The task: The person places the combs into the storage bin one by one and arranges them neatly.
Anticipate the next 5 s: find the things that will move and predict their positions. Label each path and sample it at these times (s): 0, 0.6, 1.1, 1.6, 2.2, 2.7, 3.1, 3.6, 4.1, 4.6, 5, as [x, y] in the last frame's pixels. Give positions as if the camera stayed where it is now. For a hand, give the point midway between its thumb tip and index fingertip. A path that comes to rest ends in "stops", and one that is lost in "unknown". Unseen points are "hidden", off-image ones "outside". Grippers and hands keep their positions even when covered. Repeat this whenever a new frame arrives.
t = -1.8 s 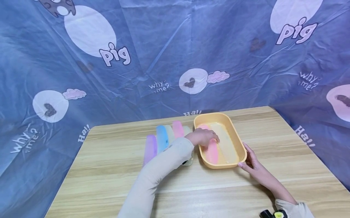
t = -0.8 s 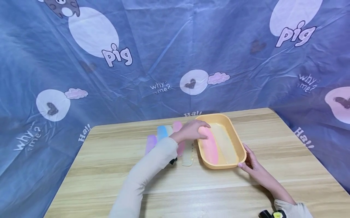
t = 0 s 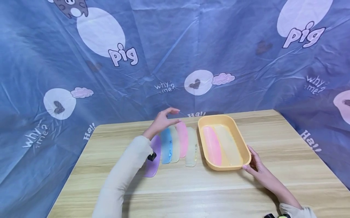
purple comb: [155, 154] [155, 154] [155, 154] [155, 154] [155, 154] [150, 159] [151, 161] [151, 162] [149, 160] [146, 157] [145, 158]
left hand: [183, 116] [168, 116] [162, 124] [157, 131] [156, 137] [156, 141] [156, 141] [154, 143] [153, 142] stops

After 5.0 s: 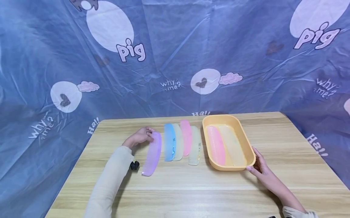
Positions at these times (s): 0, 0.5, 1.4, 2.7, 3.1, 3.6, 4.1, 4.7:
purple comb: [153, 154] [152, 153] [159, 147] [186, 136] [196, 133] [209, 133] [219, 137] [220, 140]
left hand: [156, 137] [155, 135] [158, 128] [184, 115] [193, 112] [203, 113] [213, 117] [215, 121]

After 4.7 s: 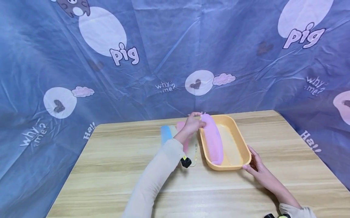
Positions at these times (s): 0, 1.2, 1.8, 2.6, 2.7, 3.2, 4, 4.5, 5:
left hand: [208, 120] [209, 123] [208, 124] [204, 120] [203, 119] [196, 116] [179, 115] [170, 117] [164, 121]

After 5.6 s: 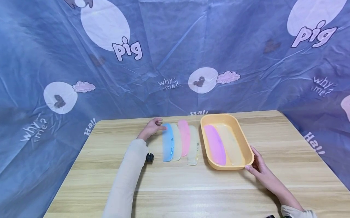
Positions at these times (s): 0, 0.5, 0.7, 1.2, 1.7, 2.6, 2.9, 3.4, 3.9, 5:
blue comb: [168, 142] [168, 142] [168, 143] [169, 143] [169, 143] [168, 144] [169, 145] [169, 148] [167, 149] [170, 147]
left hand: [167, 124] [168, 126] [169, 127] [169, 128] [169, 129] [170, 130] [170, 130] [168, 131] [168, 133] [168, 128]

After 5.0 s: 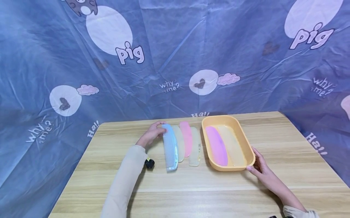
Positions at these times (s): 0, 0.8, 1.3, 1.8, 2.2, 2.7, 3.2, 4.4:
blue comb: [171, 147] [175, 138] [179, 135] [192, 134] [200, 132] [210, 131] [221, 134] [232, 141]
left hand: [169, 128] [174, 118] [178, 114] [190, 113] [198, 111] [206, 111] [215, 113] [225, 123]

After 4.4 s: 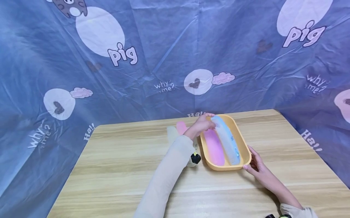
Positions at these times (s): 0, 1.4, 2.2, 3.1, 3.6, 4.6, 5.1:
left hand: [220, 122] [223, 123] [225, 125] [221, 116] [207, 113] [184, 113] [174, 118]

